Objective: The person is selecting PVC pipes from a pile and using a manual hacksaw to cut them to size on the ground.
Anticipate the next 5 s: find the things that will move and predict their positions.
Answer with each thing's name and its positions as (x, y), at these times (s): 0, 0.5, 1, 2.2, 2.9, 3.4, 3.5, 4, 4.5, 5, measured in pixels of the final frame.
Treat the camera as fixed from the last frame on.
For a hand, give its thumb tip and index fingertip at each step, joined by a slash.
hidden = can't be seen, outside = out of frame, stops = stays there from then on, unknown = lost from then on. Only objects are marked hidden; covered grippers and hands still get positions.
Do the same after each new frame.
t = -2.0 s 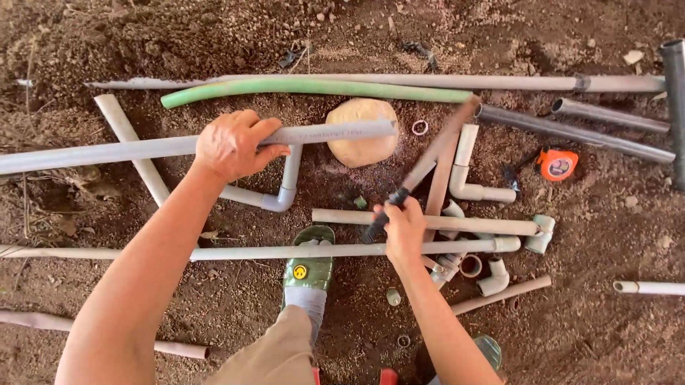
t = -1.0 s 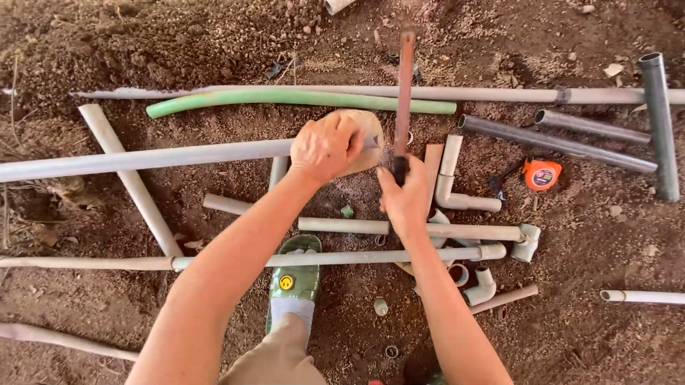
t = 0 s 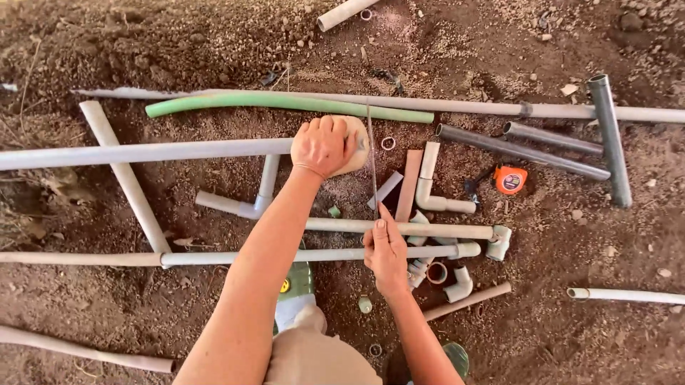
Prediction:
hand saw with black handle: (375, 184) (368, 187) (366, 188) (362, 133) (362, 175) (364, 172) (363, 164) stops
right hand: (382, 223)/(380, 203) (374, 223)/(371, 205) (373, 226)/(369, 207) (370, 179)/(367, 163) (368, 217)/(365, 199) (368, 213)/(367, 195) (368, 202)/(367, 186) stops

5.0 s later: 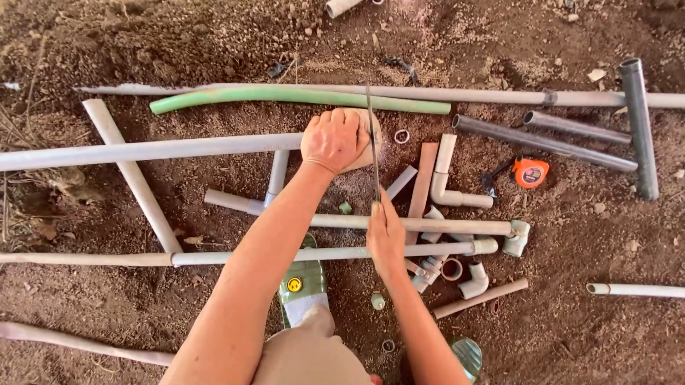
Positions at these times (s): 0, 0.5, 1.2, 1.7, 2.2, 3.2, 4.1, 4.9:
hand saw with black handle: (376, 167) (374, 157) (370, 145) (373, 156) (373, 163) (375, 181) (374, 168) (373, 134)
right hand: (379, 207)/(380, 189) (375, 199)/(377, 183) (372, 188)/(374, 169) (375, 198)/(378, 182) (375, 205)/(378, 187) (375, 220)/(379, 199) (371, 206)/(377, 188) (372, 183)/(378, 165)

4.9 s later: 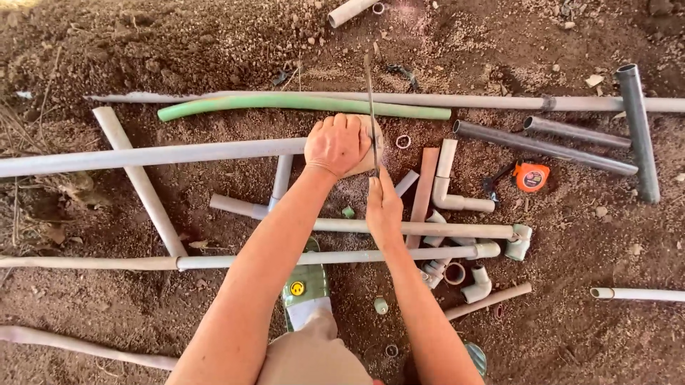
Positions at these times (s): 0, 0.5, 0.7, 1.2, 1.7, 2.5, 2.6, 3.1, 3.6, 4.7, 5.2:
hand saw with black handle: (374, 139) (373, 143) (377, 191) (378, 193) (377, 191) (376, 163) (378, 189) (378, 189) (379, 191) (375, 159) (373, 130)
right hand: (373, 187)/(379, 169) (372, 192)/(380, 173) (375, 231)/(382, 213) (377, 232)/(382, 213) (374, 230)/(382, 211) (375, 202)/(380, 186) (377, 228)/(385, 211) (375, 229)/(382, 212) (378, 231)/(381, 214) (374, 199)/(381, 185) (373, 176)/(381, 160)

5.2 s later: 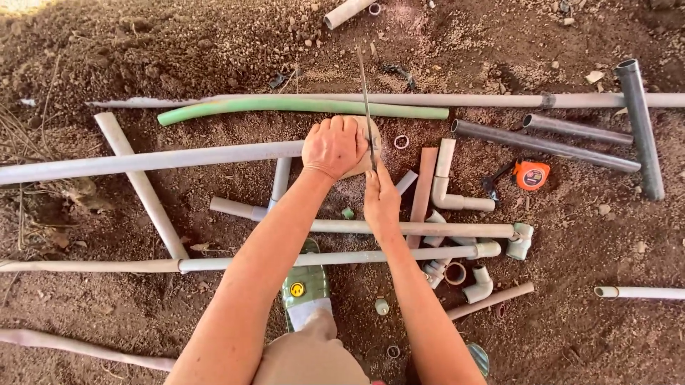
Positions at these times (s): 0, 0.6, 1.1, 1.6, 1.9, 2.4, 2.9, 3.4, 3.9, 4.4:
hand saw with black handle: (369, 132) (372, 152) (373, 166) (368, 132) (370, 130) (370, 138) (372, 143) (371, 138) (373, 134) (375, 169)
right hand: (370, 178)/(378, 161) (369, 194)/(377, 177) (370, 203)/(378, 187) (370, 175)/(376, 156) (370, 177)/(376, 156) (370, 184)/(377, 168) (371, 188)/(378, 173) (369, 184)/(378, 168) (378, 171)/(378, 158) (382, 212)/(379, 193)

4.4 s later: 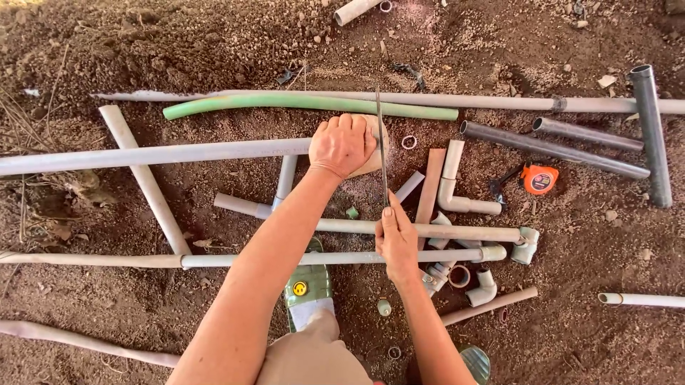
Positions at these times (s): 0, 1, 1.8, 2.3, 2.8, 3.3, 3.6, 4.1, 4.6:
hand saw with black handle: (383, 168) (382, 158) (382, 187) (383, 187) (383, 190) (383, 192) (381, 130) (383, 187) (383, 194)
right hand: (390, 211)/(387, 192) (388, 195)/(385, 178) (381, 231)/(386, 212) (384, 228)/(387, 210) (379, 232)/(386, 212) (381, 233)/(388, 214) (377, 167)/(388, 152) (383, 227)/(389, 210) (381, 232)/(389, 215)

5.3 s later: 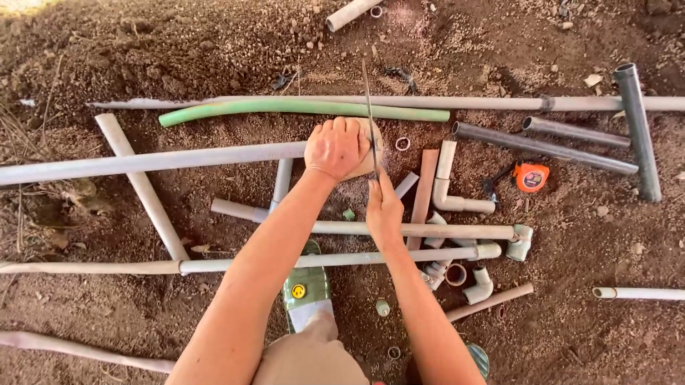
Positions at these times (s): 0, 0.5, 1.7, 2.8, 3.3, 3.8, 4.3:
hand saw with black handle: (372, 144) (374, 144) (376, 182) (376, 154) (375, 157) (376, 159) (375, 164)
right hand: (373, 188)/(380, 173) (371, 189)/(380, 173) (373, 222)/(380, 201) (373, 196)/(380, 179) (374, 196)/(382, 181) (373, 197)/(382, 180) (374, 202)/(380, 186)

